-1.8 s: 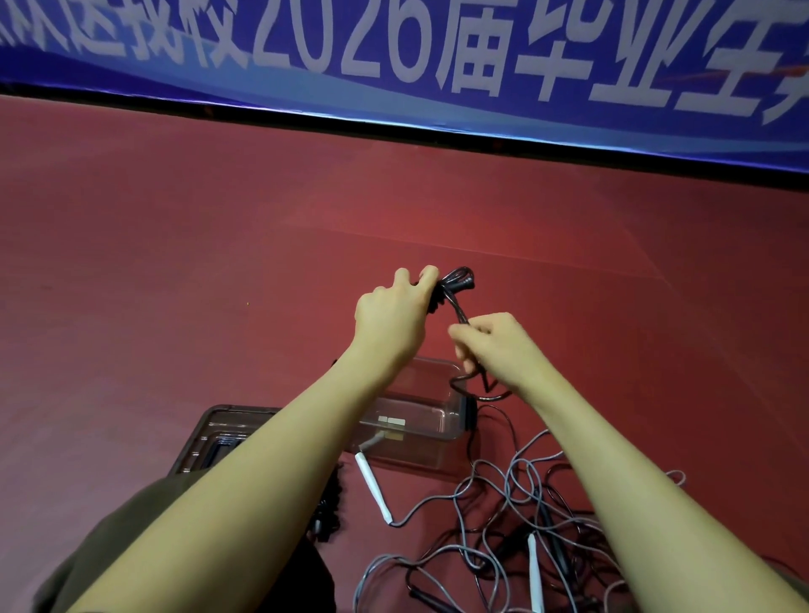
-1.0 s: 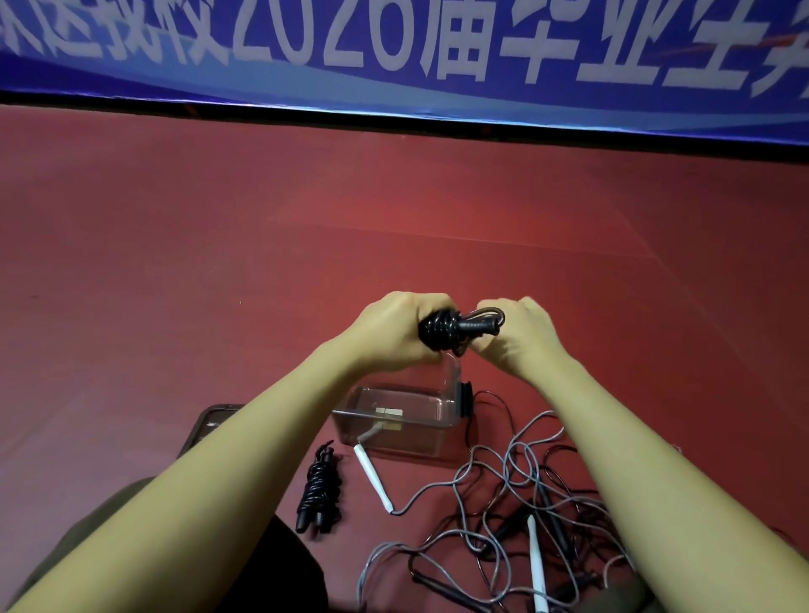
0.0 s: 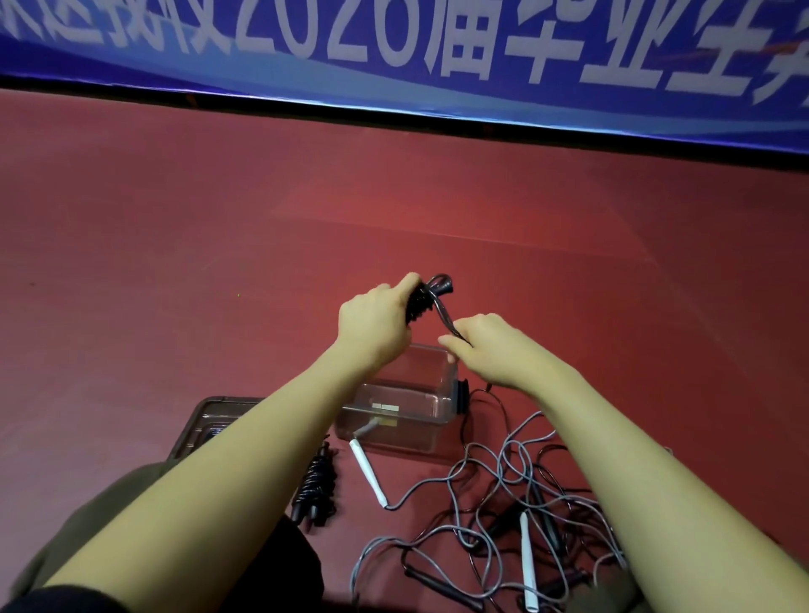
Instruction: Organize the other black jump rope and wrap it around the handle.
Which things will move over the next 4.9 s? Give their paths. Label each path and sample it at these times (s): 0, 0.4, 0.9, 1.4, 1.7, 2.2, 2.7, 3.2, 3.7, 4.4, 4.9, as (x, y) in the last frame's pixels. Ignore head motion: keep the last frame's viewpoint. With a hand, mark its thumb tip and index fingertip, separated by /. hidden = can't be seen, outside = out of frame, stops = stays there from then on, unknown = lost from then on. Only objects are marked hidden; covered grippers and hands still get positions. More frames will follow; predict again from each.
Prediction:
black jump rope: (421, 301) (443, 303) (452, 357) (442, 381) (446, 374) (441, 318) (442, 296) (458, 299) (444, 282) (458, 293) (450, 289)
left hand: (398, 312)/(414, 278) (437, 332)/(455, 285) (445, 371)/(473, 344) (414, 365)/(446, 355) (414, 358)/(438, 342) (419, 330)/(422, 298) (440, 313)/(435, 274) (439, 314)/(442, 275) (431, 299)/(430, 268) (444, 318)/(447, 283) (443, 320)/(443, 286)
right hand: (440, 332)/(454, 360) (456, 317)/(457, 336) (466, 342)/(461, 337) (460, 350)/(462, 346) (472, 342)/(462, 339) (460, 301)/(455, 303) (467, 286)/(459, 257) (488, 286)/(468, 282) (453, 289)/(447, 291) (479, 299)/(482, 290) (475, 302)/(478, 289)

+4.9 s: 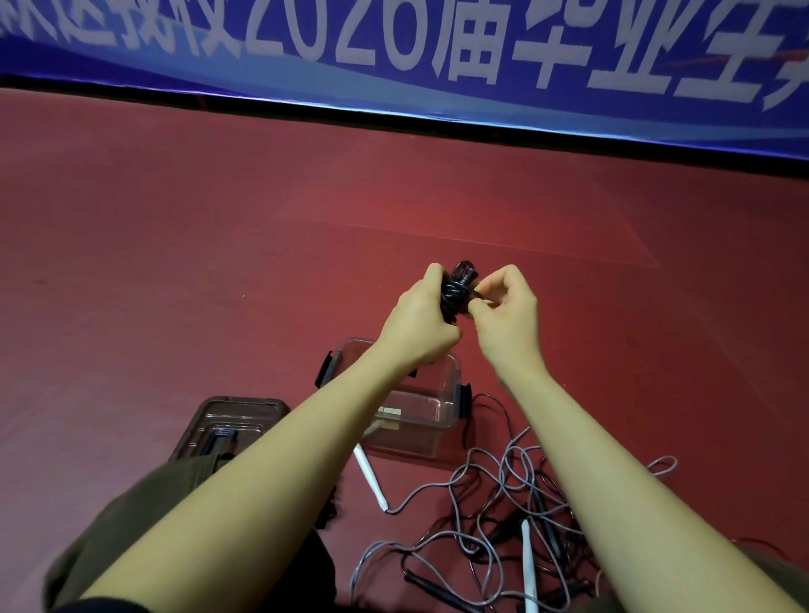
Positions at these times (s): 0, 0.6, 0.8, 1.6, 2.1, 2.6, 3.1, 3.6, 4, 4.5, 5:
black jump rope: (454, 294) (451, 298) (452, 306) (450, 310) (442, 319) (442, 325) (438, 326) (445, 318) (445, 311) (450, 308) (455, 292)
left hand: (447, 326)/(447, 292) (423, 311)/(449, 264) (418, 313)/(446, 275) (416, 310)/(437, 283) (410, 312)/(429, 296) (416, 325)/(431, 307) (433, 346)/(431, 322) (457, 311)/(447, 307) (446, 303)/(440, 297) (455, 298)/(447, 296) (469, 292)/(456, 284)
right hand: (479, 308)/(481, 295) (474, 292)/(474, 301) (474, 303)/(476, 312) (471, 306)/(471, 313) (465, 311)/(449, 306) (466, 314)/(459, 310) (462, 310)/(457, 308) (466, 304)/(463, 304) (461, 293)/(451, 289) (464, 299)/(458, 291) (476, 276)/(469, 273)

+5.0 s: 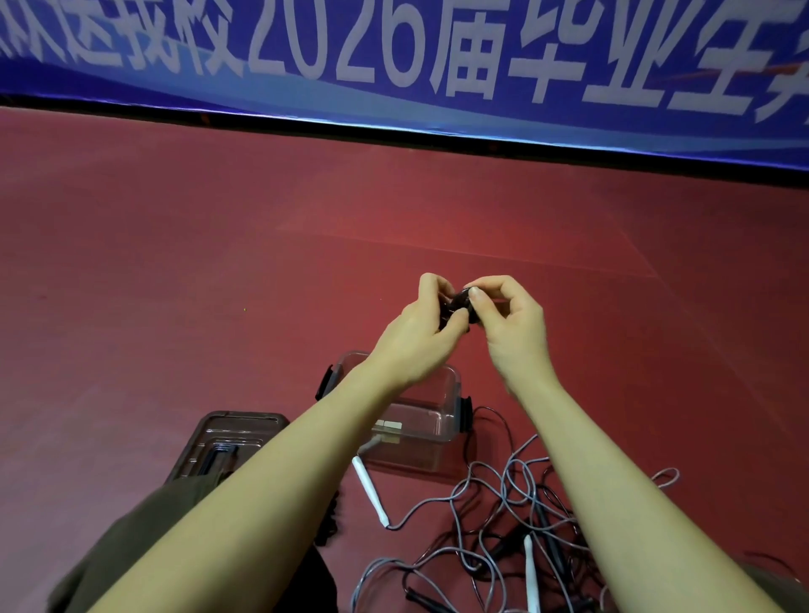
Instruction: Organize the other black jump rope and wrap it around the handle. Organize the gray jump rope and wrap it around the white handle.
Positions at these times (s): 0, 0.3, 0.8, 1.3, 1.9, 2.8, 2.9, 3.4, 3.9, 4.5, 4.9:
black jump rope: (453, 308) (454, 309) (455, 308) (455, 317) (461, 335) (421, 352) (403, 370) (341, 474) (349, 514) stops
gray jump rope with white handles: (469, 521) (469, 521) (469, 521) (469, 521) (469, 521) (469, 521) (469, 521) (469, 521) (469, 521) (469, 521) (511, 491)
left hand: (467, 308)/(454, 301) (464, 299)/(454, 291) (463, 300)/(452, 279) (472, 313)/(437, 317) (466, 336)/(446, 314) (429, 363)/(416, 349) (414, 376)/(402, 360) (361, 462)/(347, 449) (351, 479)/(344, 480) (437, 486)/(434, 486) (502, 477)/(514, 452)
right hand: (473, 292)/(466, 290) (466, 307)/(461, 288) (479, 296)/(470, 282) (480, 297)/(474, 299) (479, 296)/(481, 297) (451, 348)/(432, 337) (439, 364)/(420, 349) (371, 464)/(353, 453) (377, 494)/(359, 481) (472, 487)/(459, 482) (517, 491)/(530, 487)

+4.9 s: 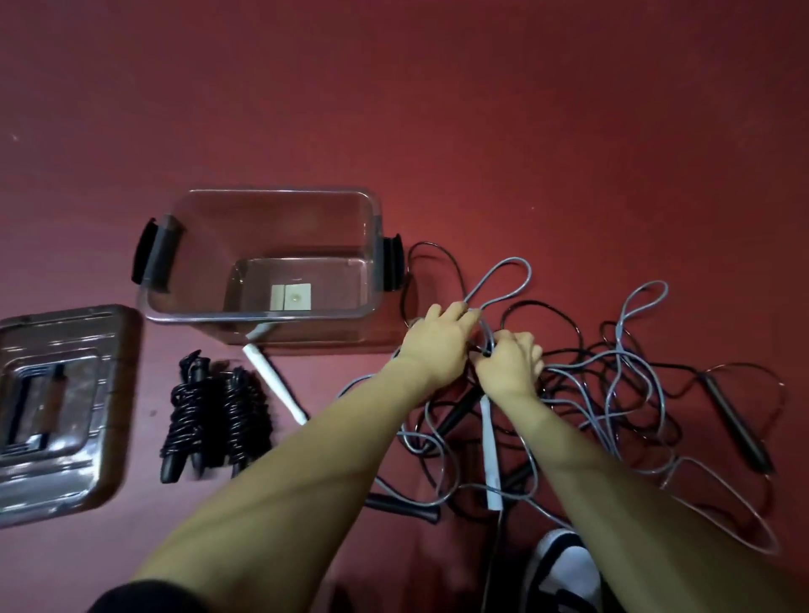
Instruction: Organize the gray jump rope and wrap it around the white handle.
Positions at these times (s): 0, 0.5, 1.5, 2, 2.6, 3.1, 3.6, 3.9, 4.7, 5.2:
left hand: (458, 340)/(473, 304) (477, 269)/(458, 268) (478, 172)/(470, 144) outside (411, 15)/(371, 76) outside outside unknown
right hand: (477, 349)/(493, 340) (505, 295)/(497, 292) unknown

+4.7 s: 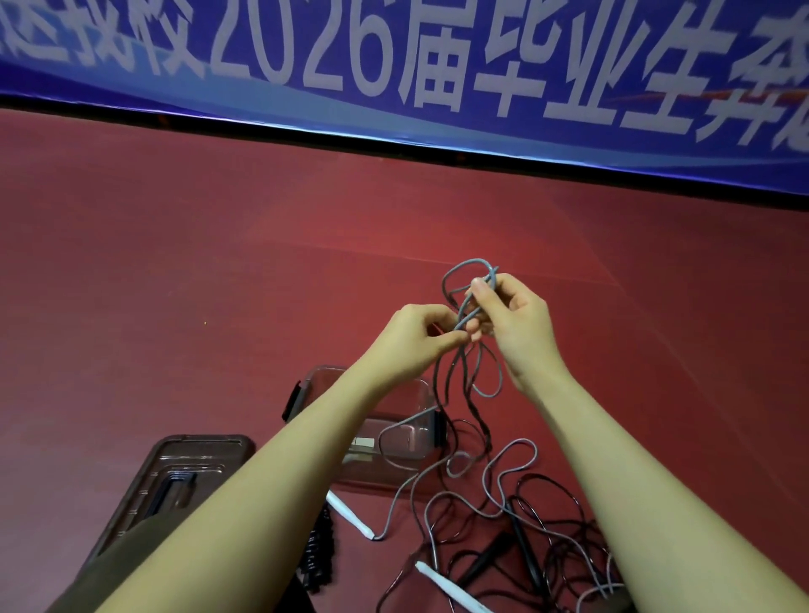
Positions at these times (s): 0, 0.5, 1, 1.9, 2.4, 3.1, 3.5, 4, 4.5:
gray jump rope with white handles: (465, 348) (432, 349) (433, 350) (450, 351) (434, 348) (425, 341) (447, 349) (448, 340) (443, 335)
left hand: (467, 334)/(460, 342) (443, 303)/(424, 327) (440, 279)/(431, 304) (450, 317)/(446, 329) (432, 288)/(436, 307) (428, 273)/(437, 288) (447, 329)/(437, 339) (427, 369)/(426, 342) (438, 332)/(429, 352)
right hand: (473, 282)/(475, 301) (445, 337)/(441, 351) (436, 335)/(440, 341) (464, 298)/(464, 302) (462, 334)/(452, 338) (438, 351)/(416, 342) (454, 303)/(461, 324) (513, 251)/(506, 269) (521, 247)/(503, 264)

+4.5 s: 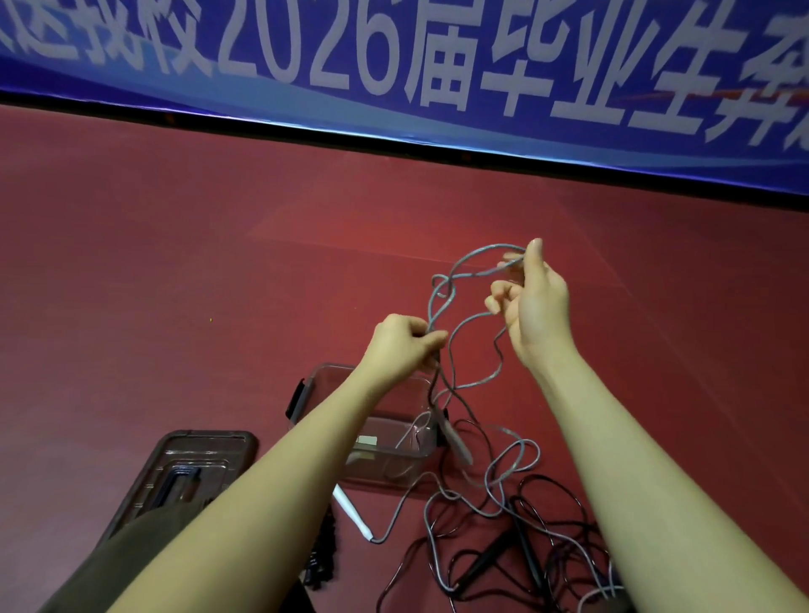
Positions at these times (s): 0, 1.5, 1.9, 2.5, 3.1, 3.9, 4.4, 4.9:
gray jump rope with white handles: (446, 335) (458, 344) (447, 358) (441, 362) (436, 364) (443, 363) (430, 369) (417, 369)
left hand: (442, 331)/(433, 352) (455, 352)/(462, 343) (444, 297)/(446, 326) (442, 346)/(452, 337) (445, 304)/(449, 316) (445, 307)/(450, 320) (444, 355)/(440, 352) (438, 312)/(441, 322)
right hand: (526, 247)/(507, 264) (531, 262)/(513, 284) (478, 296)/(470, 313) (495, 272)/(473, 298) (436, 339)/(424, 333) (474, 338)/(458, 325) (477, 292)/(469, 298) (420, 384)/(413, 378)

